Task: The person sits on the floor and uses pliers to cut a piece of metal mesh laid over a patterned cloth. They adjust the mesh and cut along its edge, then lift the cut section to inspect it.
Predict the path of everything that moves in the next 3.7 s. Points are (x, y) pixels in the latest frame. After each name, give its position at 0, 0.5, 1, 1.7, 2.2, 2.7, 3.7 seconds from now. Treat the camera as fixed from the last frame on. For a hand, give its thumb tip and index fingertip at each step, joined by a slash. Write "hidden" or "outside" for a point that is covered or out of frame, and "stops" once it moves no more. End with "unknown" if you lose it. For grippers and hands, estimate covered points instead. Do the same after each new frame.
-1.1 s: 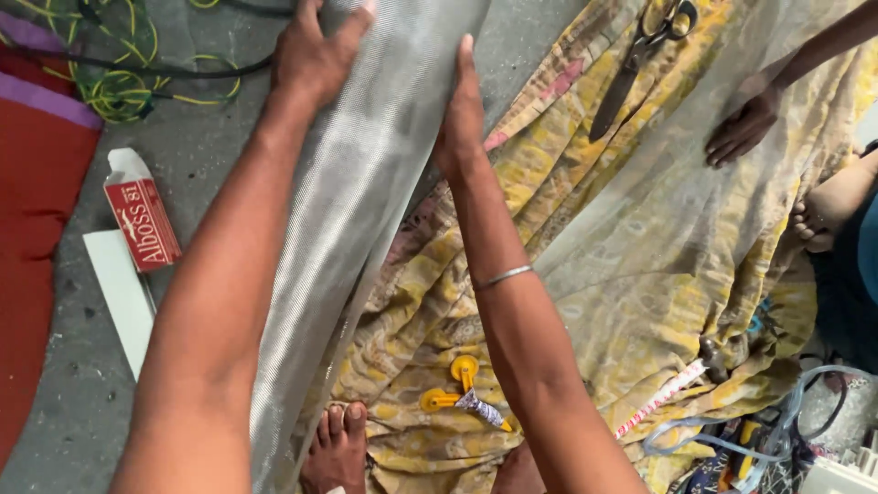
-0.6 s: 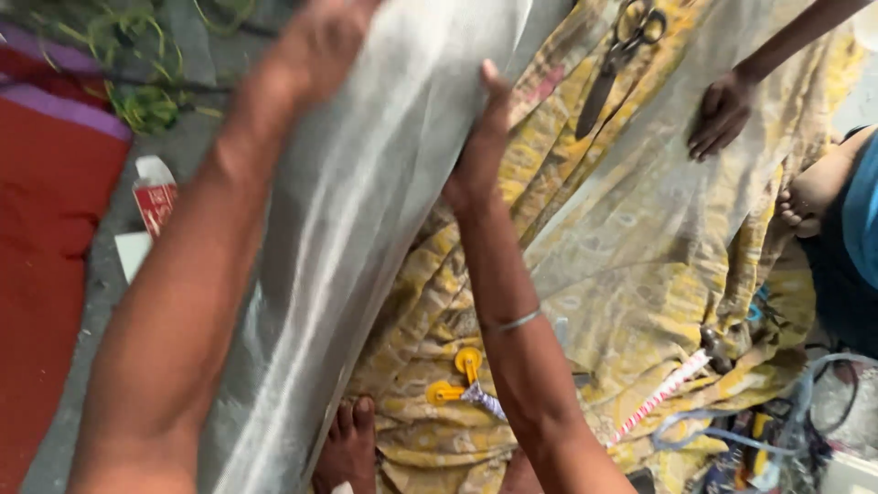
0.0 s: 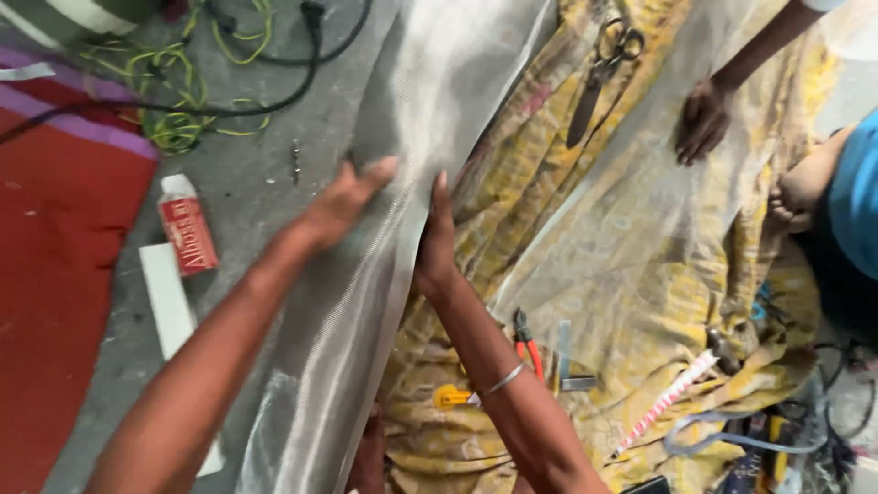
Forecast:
roll of silver metal mesh: (381, 233) (345, 238) (351, 268) (353, 241) (344, 208) (286, 259) hidden
left hand: (388, 155)/(351, 130) (342, 68)/(312, 42) (389, 96)/(399, 69) (359, 145)/(316, 90) (363, 26)/outside (422, 112)/outside unknown
right hand: (447, 172)/(396, 154) (463, 96)/(425, 74) (460, 109)/(419, 84) (481, 42)/(422, 21) outside outside unknown

